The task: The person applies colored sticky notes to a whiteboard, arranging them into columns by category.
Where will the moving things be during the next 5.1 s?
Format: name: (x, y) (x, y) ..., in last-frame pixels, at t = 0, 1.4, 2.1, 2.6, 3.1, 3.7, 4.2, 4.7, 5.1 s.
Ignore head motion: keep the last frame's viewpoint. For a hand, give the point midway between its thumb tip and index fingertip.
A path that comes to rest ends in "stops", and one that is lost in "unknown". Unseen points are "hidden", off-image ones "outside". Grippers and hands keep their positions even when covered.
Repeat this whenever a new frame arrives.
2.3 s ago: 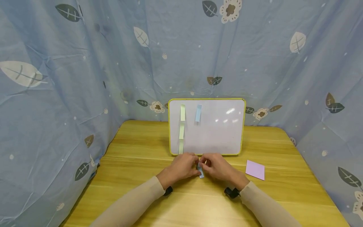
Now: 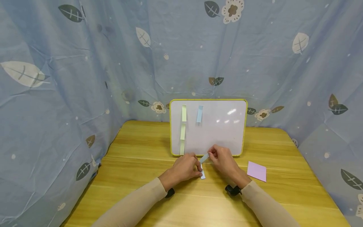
narrow blue sticky note: (204, 158) (205, 138) (204, 134) (203, 131) (201, 130) stops
left hand: (200, 174) (200, 164) (197, 129) (195, 112) (194, 107) (195, 110) (197, 112) stops
right hand: (207, 154) (207, 143) (205, 141) (203, 139) (200, 138) stops

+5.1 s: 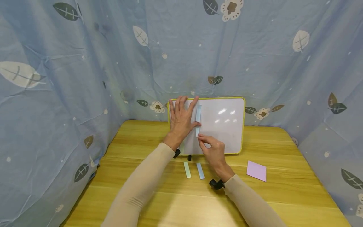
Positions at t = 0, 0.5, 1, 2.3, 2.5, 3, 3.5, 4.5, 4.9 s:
left hand: (198, 111) (198, 113) (197, 114) (196, 134) (197, 138) (196, 150) (195, 160) (196, 171) (196, 172)
right hand: (197, 138) (197, 142) (198, 148) (202, 160) (202, 163) (200, 168) (198, 171) (199, 175) (199, 174)

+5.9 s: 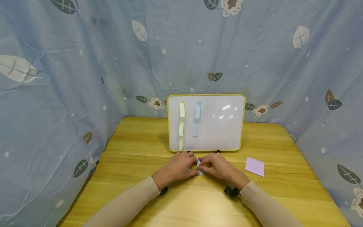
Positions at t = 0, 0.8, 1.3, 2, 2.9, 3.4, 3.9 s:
narrow blue sticky note: (199, 165) (200, 163) (201, 161) (203, 158) (207, 151) (205, 145) (200, 142)
left hand: (196, 168) (199, 167) (198, 169) (199, 172) (199, 172) (199, 164) (193, 150)
right hand: (197, 169) (200, 162) (202, 160) (205, 156) (209, 150) (208, 149) (202, 150)

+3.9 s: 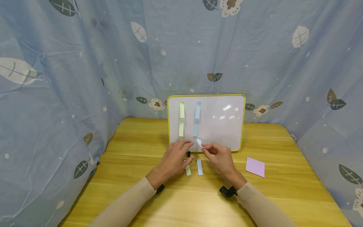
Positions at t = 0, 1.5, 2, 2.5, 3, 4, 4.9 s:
left hand: (193, 151) (195, 150) (196, 150) (196, 150) (195, 151) (199, 160) (217, 167)
right hand: (202, 151) (196, 150) (195, 152) (196, 152) (197, 154) (226, 157) (248, 169)

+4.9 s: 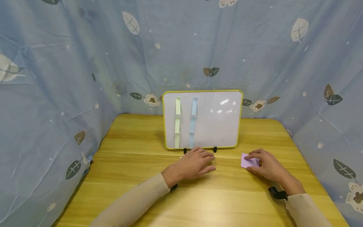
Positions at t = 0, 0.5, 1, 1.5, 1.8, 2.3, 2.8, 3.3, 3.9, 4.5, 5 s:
pink square sticky note pad: (250, 161) (236, 164) (221, 166) (212, 165) stops
single pink square sticky note: hidden hidden hidden hidden hidden hidden (212, 165) (210, 162) (210, 160) (212, 158) (212, 157)
left hand: (213, 164) (219, 167) (214, 171) (204, 170) (204, 171) (204, 171) (204, 171) (203, 170) (205, 164) (206, 168) (206, 168)
right hand: (244, 166) (231, 168) (216, 169) (207, 169) (207, 168) (207, 168) (207, 169) (211, 167) (212, 161) (215, 159) (216, 158)

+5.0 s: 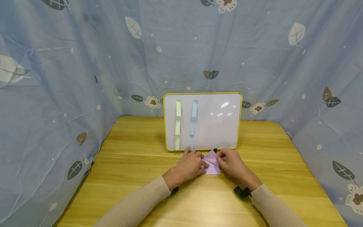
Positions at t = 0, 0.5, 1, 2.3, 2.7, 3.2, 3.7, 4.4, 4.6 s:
single pink square sticky note: (212, 158) (213, 156) (217, 155) (228, 140) (228, 131) (221, 120) (216, 112) (213, 107) (212, 107)
left hand: (206, 170) (206, 170) (206, 171) (206, 171) (208, 169) (207, 143) (200, 111) (201, 97) (203, 97)
right hand: (216, 159) (218, 155) (222, 154) (232, 146) (232, 137) (225, 128) (219, 119) (214, 112) (214, 112)

